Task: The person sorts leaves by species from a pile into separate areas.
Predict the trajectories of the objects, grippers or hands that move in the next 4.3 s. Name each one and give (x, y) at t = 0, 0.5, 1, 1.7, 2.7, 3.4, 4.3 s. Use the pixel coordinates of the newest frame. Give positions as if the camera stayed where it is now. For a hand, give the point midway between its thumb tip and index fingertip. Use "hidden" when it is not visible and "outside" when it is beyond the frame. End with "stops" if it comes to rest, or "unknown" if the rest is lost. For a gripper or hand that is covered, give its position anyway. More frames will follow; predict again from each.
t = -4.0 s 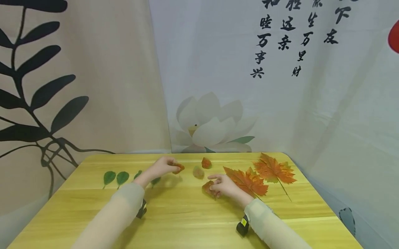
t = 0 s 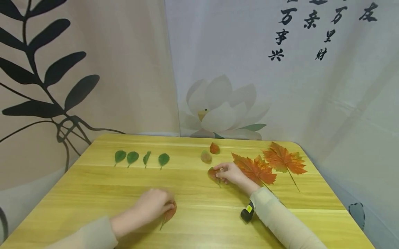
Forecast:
small red-orange leaf: (170, 211) (170, 206) (170, 201) stops
small red-orange leaf: (214, 174) (214, 174) (214, 174) (219, 169) (209, 181) (196, 193) (190, 202)
right hand: (211, 172) (210, 172) (210, 172) (215, 166) (205, 179) (193, 191) (185, 201)

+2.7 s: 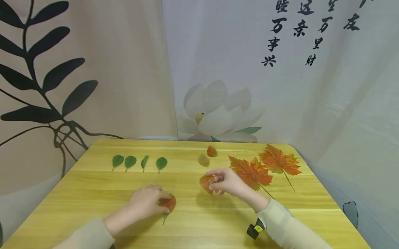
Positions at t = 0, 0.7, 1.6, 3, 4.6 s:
small red-orange leaf: (207, 183) (195, 195) (189, 204) (185, 207) (185, 207)
left hand: (167, 206) (168, 206) (168, 206) (173, 187) (207, 162)
right hand: (203, 181) (191, 193) (184, 203) (190, 185) (206, 145)

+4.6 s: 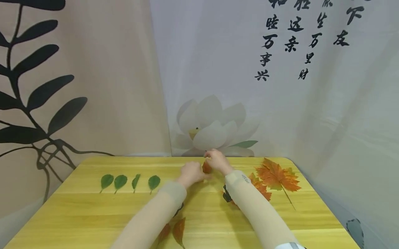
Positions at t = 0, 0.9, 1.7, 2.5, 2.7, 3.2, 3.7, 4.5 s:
small orange leaf with pale underside: hidden (202, 174) (197, 172) (193, 177) (193, 179) (195, 177) (200, 188) (207, 230)
small red-orange leaf: (207, 167) (210, 173) (213, 168) (215, 174) stops
left hand: (202, 178) (195, 179) (193, 175) (192, 175) (191, 177) (193, 175) (199, 185) (204, 224)
right hand: (201, 159) (202, 170) (211, 169) stops

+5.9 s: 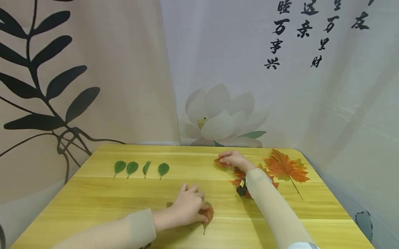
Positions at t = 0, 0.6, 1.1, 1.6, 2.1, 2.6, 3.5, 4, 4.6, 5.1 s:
small red-orange leaf: (221, 163) (222, 160) (226, 174) (228, 201) (224, 214) stops
left hand: (205, 216) (205, 216) (204, 216) (204, 216) (204, 216) (204, 215) (205, 218) (203, 215) (249, 185) (275, 190)
right hand: (216, 158) (217, 157) (223, 171) (225, 195) (220, 210) (219, 214) (219, 208) (225, 202) (262, 163) (280, 168)

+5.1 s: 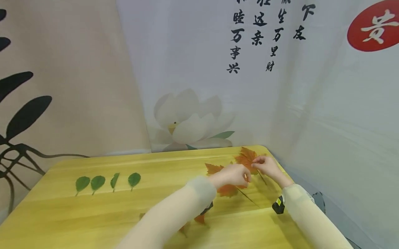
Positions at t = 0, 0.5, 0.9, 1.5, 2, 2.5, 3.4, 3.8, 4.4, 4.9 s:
large orange maple leaf: (226, 180) (226, 175) (227, 174) (219, 170) (211, 169) (213, 172) (224, 176) (222, 177) (223, 176) (216, 166)
left hand: (245, 184) (242, 192) (238, 194) (231, 187) (222, 193) (214, 192) (205, 182) (202, 185) (201, 184) (196, 177)
right hand: (248, 164) (251, 171) (253, 172) (253, 172) (253, 172) (254, 173) (260, 178) stops

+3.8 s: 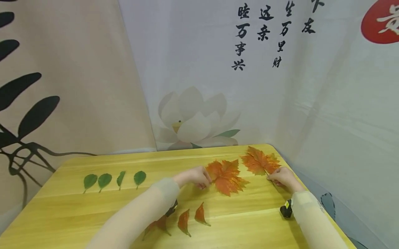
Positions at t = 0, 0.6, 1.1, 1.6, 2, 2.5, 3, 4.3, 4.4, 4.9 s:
large orange maple leaf: (226, 176) (227, 175) (221, 165) (209, 159) (198, 159) (183, 165) (177, 167) (180, 167) stops
left hand: (207, 185) (206, 183) (200, 176) (190, 172) (177, 172) (164, 176) (161, 181) (177, 182) (177, 182) (175, 164)

